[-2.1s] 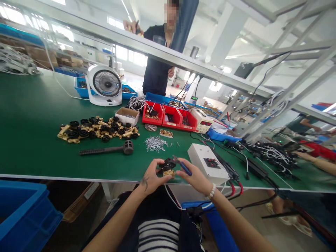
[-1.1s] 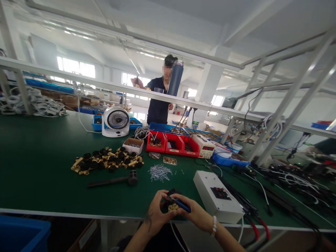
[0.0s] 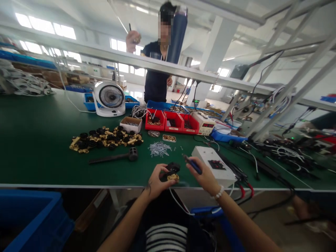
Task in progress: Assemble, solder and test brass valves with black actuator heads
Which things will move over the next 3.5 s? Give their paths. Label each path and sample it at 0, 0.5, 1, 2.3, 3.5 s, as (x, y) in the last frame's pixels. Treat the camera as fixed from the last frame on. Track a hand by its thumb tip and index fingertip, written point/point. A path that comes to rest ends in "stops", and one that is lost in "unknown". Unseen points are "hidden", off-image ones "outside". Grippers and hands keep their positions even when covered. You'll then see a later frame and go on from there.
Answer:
blue-handled cutting pliers: (193, 165) (202, 169) (188, 176) (187, 173) hidden
left hand: (174, 181)/(168, 174) (174, 182)/(168, 175) (175, 183)/(169, 176) (176, 183)/(169, 176) (181, 185)/(172, 175)
right hand: (186, 167)/(184, 165) (197, 169)/(193, 165) (197, 176)/(192, 172) (197, 173)/(192, 171) (179, 177)/(182, 169)

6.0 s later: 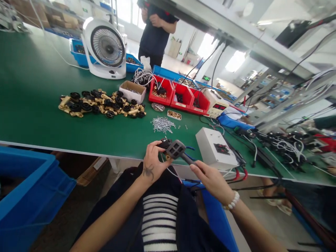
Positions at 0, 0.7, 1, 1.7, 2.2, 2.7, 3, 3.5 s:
brass valve with black actuator head: (166, 150) (165, 148) (165, 147) (164, 147) (164, 145) stops
black mallet: (184, 156) (186, 153) (185, 152) (184, 151) (203, 142) (182, 150) (181, 151) (203, 140)
right hand: (193, 162)/(198, 172) (193, 157)/(201, 168) (194, 156)/(202, 166) (190, 155)/(199, 165) (194, 151)/(201, 162) (186, 154)/(196, 164) (187, 154)/(195, 163) (192, 151)/(200, 161)

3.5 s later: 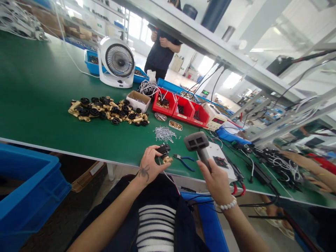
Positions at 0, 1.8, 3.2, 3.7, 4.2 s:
brass valve with black actuator head: (164, 153) (190, 178) (215, 192) (198, 181) (188, 166)
black mallet: (202, 153) (134, 142) stops
left hand: (166, 162)/(160, 158) (194, 199)/(190, 171) (205, 192)/(210, 194) unknown
right hand: (192, 162)/(199, 173) (161, 135)/(155, 135) (223, 193)/(217, 175) (206, 188)/(198, 164) (207, 145)/(207, 144)

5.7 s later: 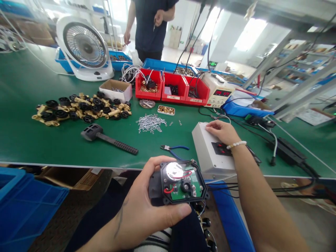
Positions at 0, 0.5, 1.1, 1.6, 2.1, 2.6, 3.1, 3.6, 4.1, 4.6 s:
brass valve with black actuator head: (178, 182) (174, 178) (174, 173) (174, 175) (169, 171) (165, 175) (165, 176) (149, 181) (143, 187) (147, 185)
left hand: (194, 209)/(177, 164) (162, 159)/(176, 162) (161, 155)/(177, 159) (159, 157)/(177, 161) (155, 154)/(168, 153) (150, 159)/(171, 166) (156, 158)/(175, 167) (155, 168)/(170, 170) (153, 171)/(176, 165) (153, 170)/(176, 162)
right hand: (205, 128)/(206, 129) (207, 124)/(209, 130) (206, 123)/(209, 130) (206, 122)/(209, 130) (206, 121)/(209, 130) (209, 119)/(209, 129) (210, 123)/(208, 128) (210, 123)/(209, 129) (208, 121)/(209, 128) (209, 126)/(208, 128)

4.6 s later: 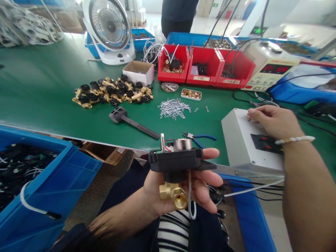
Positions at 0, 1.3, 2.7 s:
brass valve with black actuator head: (177, 172) (177, 180) (187, 151)
left hand: (185, 157)/(213, 151) (191, 150)/(227, 153) (186, 139)/(185, 132)
right hand: (249, 113)/(248, 116) (245, 114)/(247, 116) (203, 191)/(198, 184)

